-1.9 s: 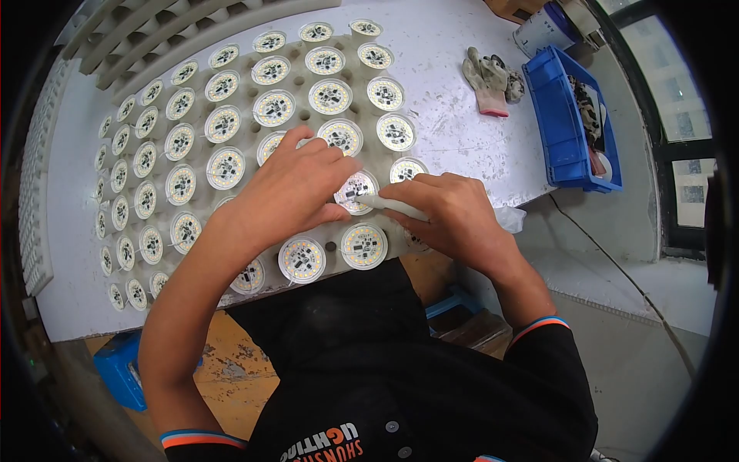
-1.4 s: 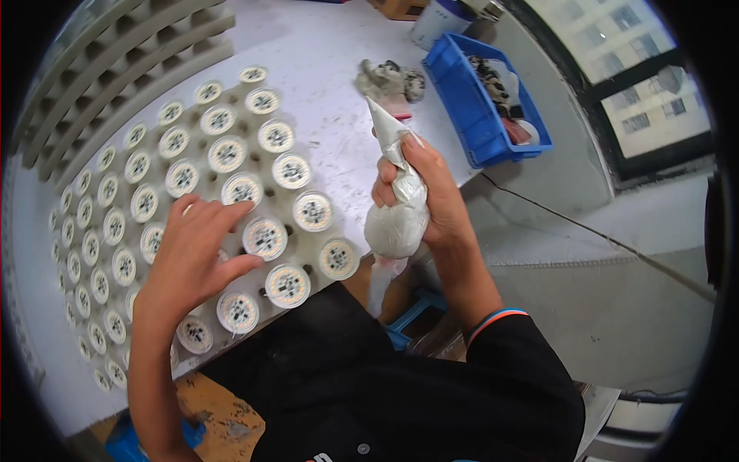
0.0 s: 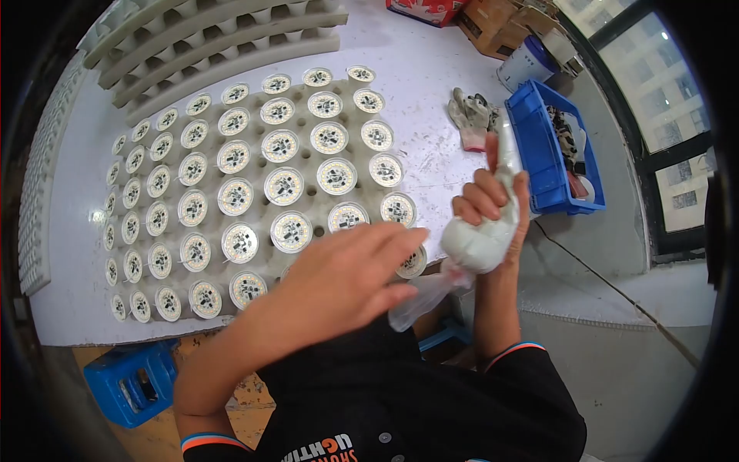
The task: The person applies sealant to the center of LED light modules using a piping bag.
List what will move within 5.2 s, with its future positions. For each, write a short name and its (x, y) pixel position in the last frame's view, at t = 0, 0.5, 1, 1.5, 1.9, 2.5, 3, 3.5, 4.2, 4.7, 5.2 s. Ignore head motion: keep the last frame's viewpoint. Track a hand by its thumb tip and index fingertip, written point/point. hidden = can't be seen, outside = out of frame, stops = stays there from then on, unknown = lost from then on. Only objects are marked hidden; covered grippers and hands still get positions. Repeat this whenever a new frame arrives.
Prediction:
white sealant piping bag: (490, 219) (484, 201) (464, 196) (453, 191) (422, 194) (393, 191) (390, 192) (390, 192) (418, 184) (425, 183) (431, 179)
left hand: (405, 290)/(423, 227) (334, 191)/(335, 171) (332, 170)/(332, 163) (319, 187)/(346, 159) (327, 203)/(346, 157) (334, 198)/(337, 158) (336, 200)/(339, 159) (336, 200)/(340, 159) (313, 143)/(310, 129) (330, 146)/(328, 138) (328, 132)/(320, 131)
right hand: (527, 173)/(485, 135) (486, 171)/(470, 157) (458, 187)/(447, 161) (436, 192)/(431, 169) (403, 202)/(397, 173) (379, 200)/(373, 180) (377, 200)/(372, 182) (376, 199)/(373, 183) (395, 187)/(391, 170) (403, 186)/(398, 168) (409, 181)/(404, 164)

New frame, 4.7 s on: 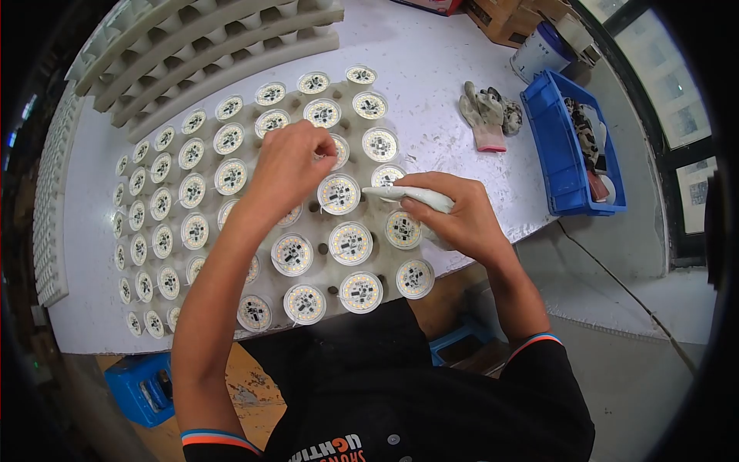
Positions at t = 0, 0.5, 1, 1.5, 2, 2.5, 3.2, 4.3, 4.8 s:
white sealant piping bag: (430, 200) (436, 196) (440, 188) (411, 159) (385, 154) (381, 155) (376, 156) (402, 139) (413, 116)
left hand: (328, 160)/(325, 151) (324, 146)/(316, 144) (342, 162)/(309, 136) (321, 175)/(335, 132) (319, 170)/(314, 156) (320, 172)/(312, 161) (320, 172)/(311, 165) (311, 113)/(306, 106) (322, 120)/(318, 112)
right hand: (405, 205)/(401, 184) (412, 199)/(406, 179) (415, 192)/(411, 170) (389, 164)/(387, 142) (365, 161)/(365, 145) unknown

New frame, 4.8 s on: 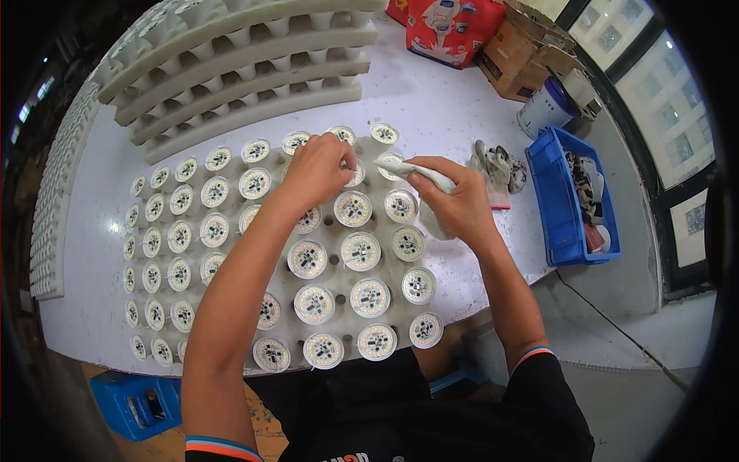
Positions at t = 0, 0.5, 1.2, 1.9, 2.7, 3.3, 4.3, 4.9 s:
white sealant piping bag: (436, 185) (434, 165) (394, 178) (386, 180) (386, 181) (404, 170) (408, 149) (384, 144)
left hand: (347, 177)/(344, 167) (350, 174)/(349, 167) (345, 186)/(337, 157) (340, 188)/(340, 158) (339, 188)/(341, 156) (328, 150)/(327, 137) (334, 147)/(324, 139) (333, 152)/(334, 128)
right hand: (410, 180)/(409, 165) (410, 160)/(406, 147) (378, 184)/(378, 167) (376, 188)/(375, 174) (377, 189)/(375, 176) (388, 173)/(387, 160) (389, 152)/(392, 140) (375, 151)/(371, 139)

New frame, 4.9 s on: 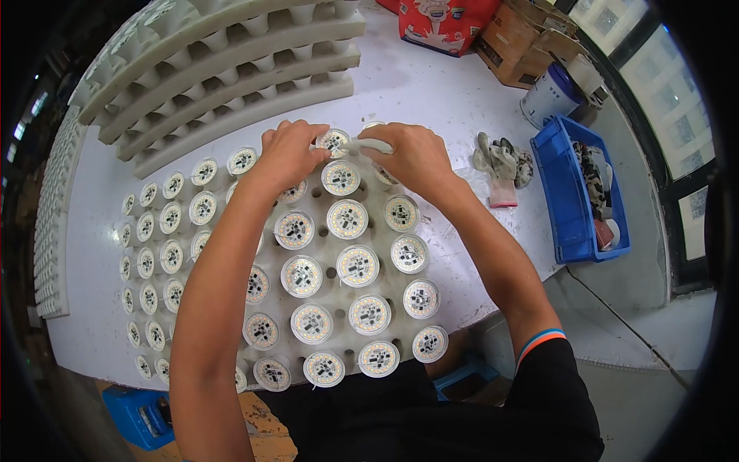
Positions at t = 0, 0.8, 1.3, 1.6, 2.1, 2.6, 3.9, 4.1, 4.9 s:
white sealant piping bag: (379, 146) (371, 146) (371, 148) (372, 148) (371, 147) (456, 164) (377, 254) (408, 306) (383, 327)
left hand: (324, 157)/(324, 129) (326, 157)/(325, 130) (326, 158)/(326, 132) (327, 158)/(326, 133) (327, 158)/(326, 133) (311, 154)/(307, 109) (282, 406)/(271, 400) (306, 389)/(296, 377) (345, 359)/(339, 359)
right hand: (368, 154)/(364, 140) (360, 154)/(361, 142) (367, 156)/(359, 144) (368, 157)/(360, 143) (365, 155)/(360, 143) (447, 127)/(435, 122) (385, 211)/(367, 199) (407, 272)/(388, 247) (366, 329)/(365, 299)

